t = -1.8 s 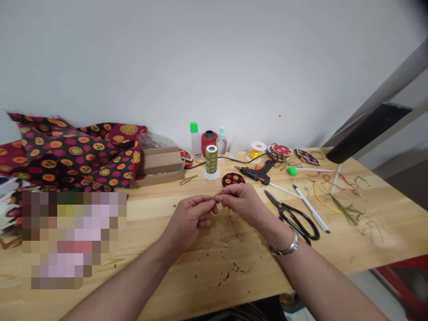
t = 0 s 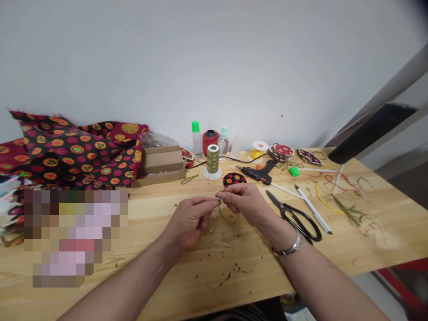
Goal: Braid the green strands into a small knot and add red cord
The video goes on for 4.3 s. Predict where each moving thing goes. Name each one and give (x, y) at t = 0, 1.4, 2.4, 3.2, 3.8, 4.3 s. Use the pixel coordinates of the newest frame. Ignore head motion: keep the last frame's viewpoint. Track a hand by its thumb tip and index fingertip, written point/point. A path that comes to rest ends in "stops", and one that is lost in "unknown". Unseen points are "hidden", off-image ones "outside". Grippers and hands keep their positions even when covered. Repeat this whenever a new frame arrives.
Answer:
thin olive green strands: (219, 202) (210, 200) (220, 200) (218, 199) (216, 200) (215, 201)
left hand: (220, 202)/(220, 205) (210, 196)/(211, 200) (221, 203)/(222, 208) (218, 201)/(220, 204) (217, 199)/(215, 201) (218, 200)/(219, 204)
right hand: (220, 195)/(222, 202) (217, 210)/(216, 216) (217, 196)/(223, 201) (217, 200)/(212, 198) (241, 188)/(230, 174) (215, 198)/(212, 198)

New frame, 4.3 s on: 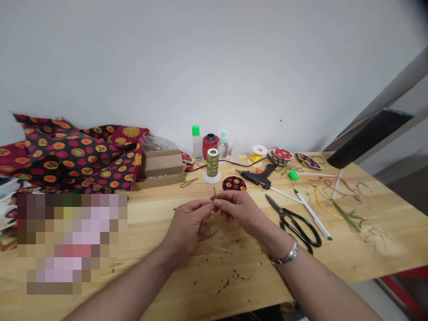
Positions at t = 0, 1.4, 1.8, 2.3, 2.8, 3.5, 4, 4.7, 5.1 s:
left hand: (217, 204)/(218, 208) (219, 206)/(219, 211) (219, 205)/(220, 207) (217, 203)/(218, 204) (222, 210)/(222, 211) (221, 213)/(227, 215) (212, 202)/(216, 209) (224, 213)/(222, 193) (222, 210)/(221, 193)
right hand: (215, 203)/(212, 203) (221, 199)/(222, 205) (222, 200)/(222, 206) (223, 198)/(221, 203) (222, 199)/(220, 203) (220, 196)/(224, 205) (225, 194)/(231, 201) (220, 201)/(224, 208) (219, 201)/(224, 207)

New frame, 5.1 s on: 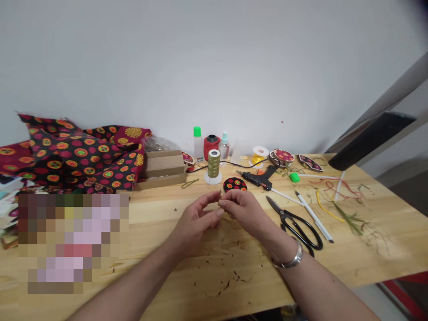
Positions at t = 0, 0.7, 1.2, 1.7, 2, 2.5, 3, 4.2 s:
left hand: (223, 211)/(222, 193) (218, 205)/(222, 204) (220, 207)/(220, 210) (220, 208)/(219, 209) (220, 209)/(217, 211) (220, 210)/(218, 212) (220, 209)/(220, 212) (215, 203)/(214, 203)

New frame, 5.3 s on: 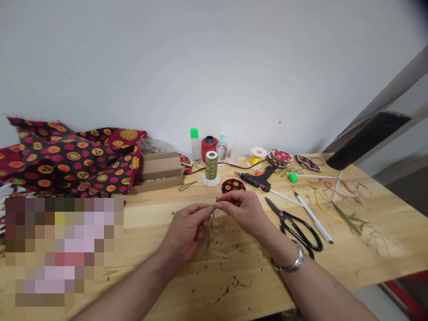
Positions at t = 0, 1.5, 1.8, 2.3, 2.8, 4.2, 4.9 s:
left hand: (215, 207)/(214, 209) (213, 209)/(211, 210) (214, 210)/(212, 212) (218, 212)/(219, 215) (220, 213)/(220, 217) (217, 208)/(217, 213) (215, 208)/(215, 212)
right hand: (217, 204)/(217, 204) (214, 218)/(217, 228) (213, 221)/(215, 230) (222, 200)/(218, 202) (220, 200)/(224, 205) (221, 194)/(212, 199) (214, 213)/(210, 207)

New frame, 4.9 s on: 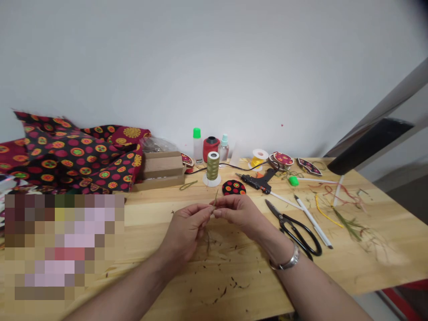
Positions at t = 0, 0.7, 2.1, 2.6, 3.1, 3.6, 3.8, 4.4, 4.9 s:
right hand: (214, 214)/(210, 208) (213, 208)/(208, 202) (218, 207)/(219, 211) (217, 206)/(217, 209) (217, 205)/(215, 208) (217, 205)/(215, 208) (217, 205)/(215, 208) (218, 204)/(216, 208) (224, 197)/(222, 202)

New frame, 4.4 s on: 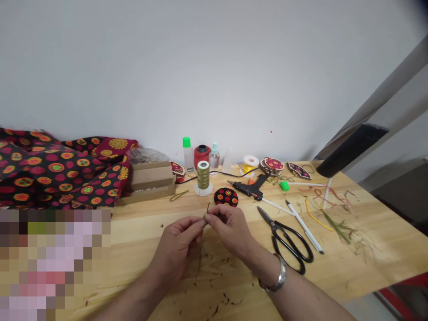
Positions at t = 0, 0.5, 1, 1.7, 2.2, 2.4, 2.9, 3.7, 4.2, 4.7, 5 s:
thin olive green strands: (205, 220) (209, 220) (205, 203) (204, 215) (202, 216) (203, 217) (199, 218) stops
right hand: (208, 216)/(206, 221) (213, 209)/(212, 215) (224, 202)/(222, 206) (204, 209)/(205, 213) (205, 207)/(210, 216) (203, 211)/(206, 219) (202, 213)/(203, 214) (201, 214)/(204, 219) (202, 213)/(204, 219) (201, 217)/(201, 218) (201, 218)/(200, 219)

